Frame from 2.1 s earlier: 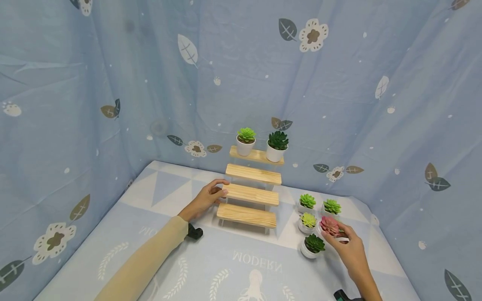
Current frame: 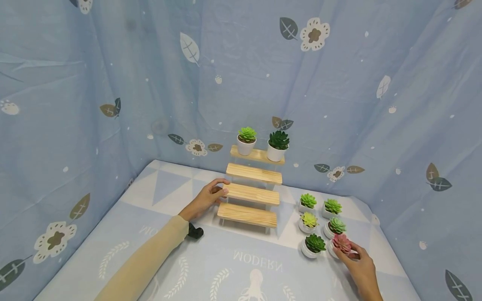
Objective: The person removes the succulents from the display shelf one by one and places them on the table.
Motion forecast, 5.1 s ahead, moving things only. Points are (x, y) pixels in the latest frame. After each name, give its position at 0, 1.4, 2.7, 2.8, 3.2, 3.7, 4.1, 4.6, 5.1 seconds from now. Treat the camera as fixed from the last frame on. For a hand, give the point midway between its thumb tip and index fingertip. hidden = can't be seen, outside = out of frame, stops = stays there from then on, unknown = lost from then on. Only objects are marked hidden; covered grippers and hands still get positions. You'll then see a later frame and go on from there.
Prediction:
right hand: (340, 245) (344, 226) (309, 182) (307, 180) (295, 172) (287, 161) (283, 154) (280, 148) (277, 145)

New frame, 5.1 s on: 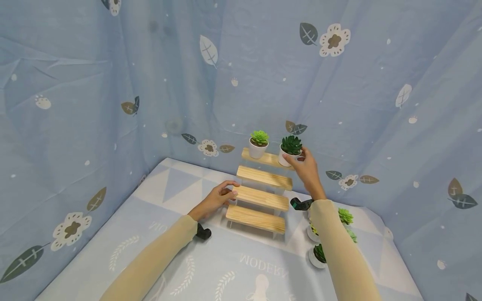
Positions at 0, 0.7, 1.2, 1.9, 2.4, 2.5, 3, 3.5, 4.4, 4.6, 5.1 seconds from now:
dark green succulent in white pot: (290, 150) (292, 153) (296, 156) (301, 169) (301, 180) (301, 183) (302, 194) (301, 208) (297, 236) (297, 241) (294, 254)
right hand: (290, 149) (291, 151) (296, 155) (302, 168) (304, 180) (304, 183) (304, 195) (301, 210) (297, 235) (297, 239) (293, 253)

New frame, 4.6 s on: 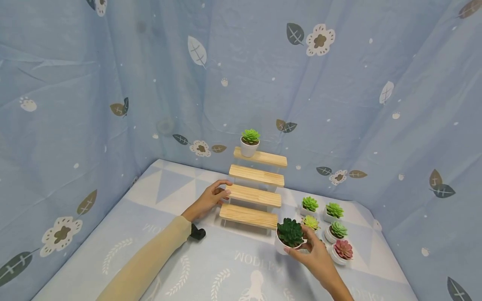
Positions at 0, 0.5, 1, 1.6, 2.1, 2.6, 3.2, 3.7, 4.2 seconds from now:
dark green succulent in white pot: (289, 236) (286, 249) (284, 256) (283, 257) (282, 257) (274, 252) (257, 247) (242, 246) (236, 247)
right hand: (289, 235) (286, 248) (285, 254) (283, 255) (281, 255) (273, 250) (257, 245) (242, 243) (236, 244)

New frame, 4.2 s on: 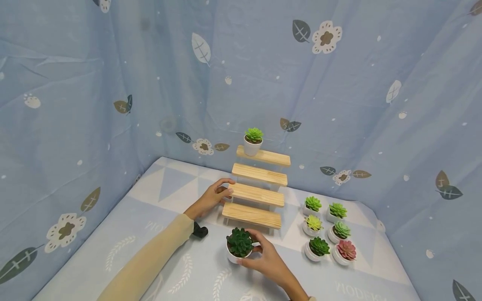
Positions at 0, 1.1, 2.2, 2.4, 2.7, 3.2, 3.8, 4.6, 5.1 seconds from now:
light green succulent in white pot: (253, 141) (253, 141) (253, 141) (253, 141) (253, 141) (253, 141) (253, 141) (257, 144) (261, 149)
right hand: (239, 243) (243, 241) (261, 149) (261, 145) (259, 142) (256, 139) (251, 140) (253, 142) (258, 148)

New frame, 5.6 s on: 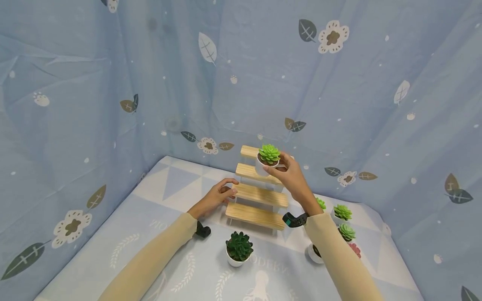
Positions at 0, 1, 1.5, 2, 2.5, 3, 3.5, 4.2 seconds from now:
light green succulent in white pot: (267, 160) (278, 189) (281, 203) (282, 222) (280, 237) (277, 249) (275, 256) (274, 258)
right hand: (265, 159) (277, 188) (279, 203) (280, 222) (278, 236) (275, 248) (274, 253) (273, 255)

